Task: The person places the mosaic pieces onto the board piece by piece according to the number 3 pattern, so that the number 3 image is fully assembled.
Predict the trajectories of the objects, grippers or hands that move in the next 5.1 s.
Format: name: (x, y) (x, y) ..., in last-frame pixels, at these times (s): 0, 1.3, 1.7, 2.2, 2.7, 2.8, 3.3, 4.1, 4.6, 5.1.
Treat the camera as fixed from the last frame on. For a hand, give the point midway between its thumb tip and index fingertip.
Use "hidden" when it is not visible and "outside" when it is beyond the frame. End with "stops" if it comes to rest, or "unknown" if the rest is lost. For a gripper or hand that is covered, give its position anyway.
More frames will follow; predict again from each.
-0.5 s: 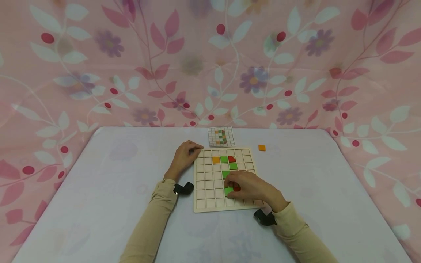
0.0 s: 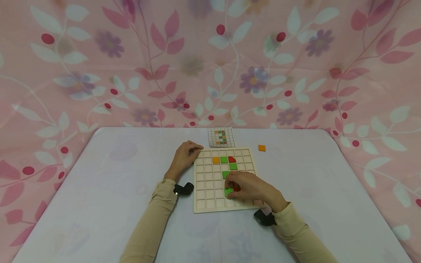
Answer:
right hand: (226, 195) (235, 181) (251, 163) (259, 149) (261, 149) (261, 149) (262, 149) (263, 149) (262, 149) (256, 152)

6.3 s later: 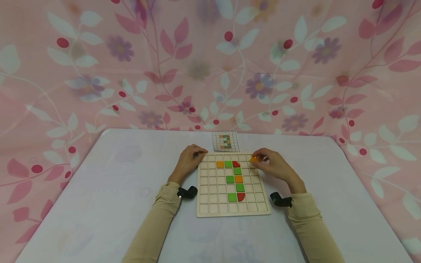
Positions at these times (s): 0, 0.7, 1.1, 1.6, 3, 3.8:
orange square mosaic tile: (254, 159) (243, 166) (236, 173) (229, 180) (223, 193) hidden
right hand: (251, 161) (240, 170) (233, 175) (226, 183) (220, 196) unknown

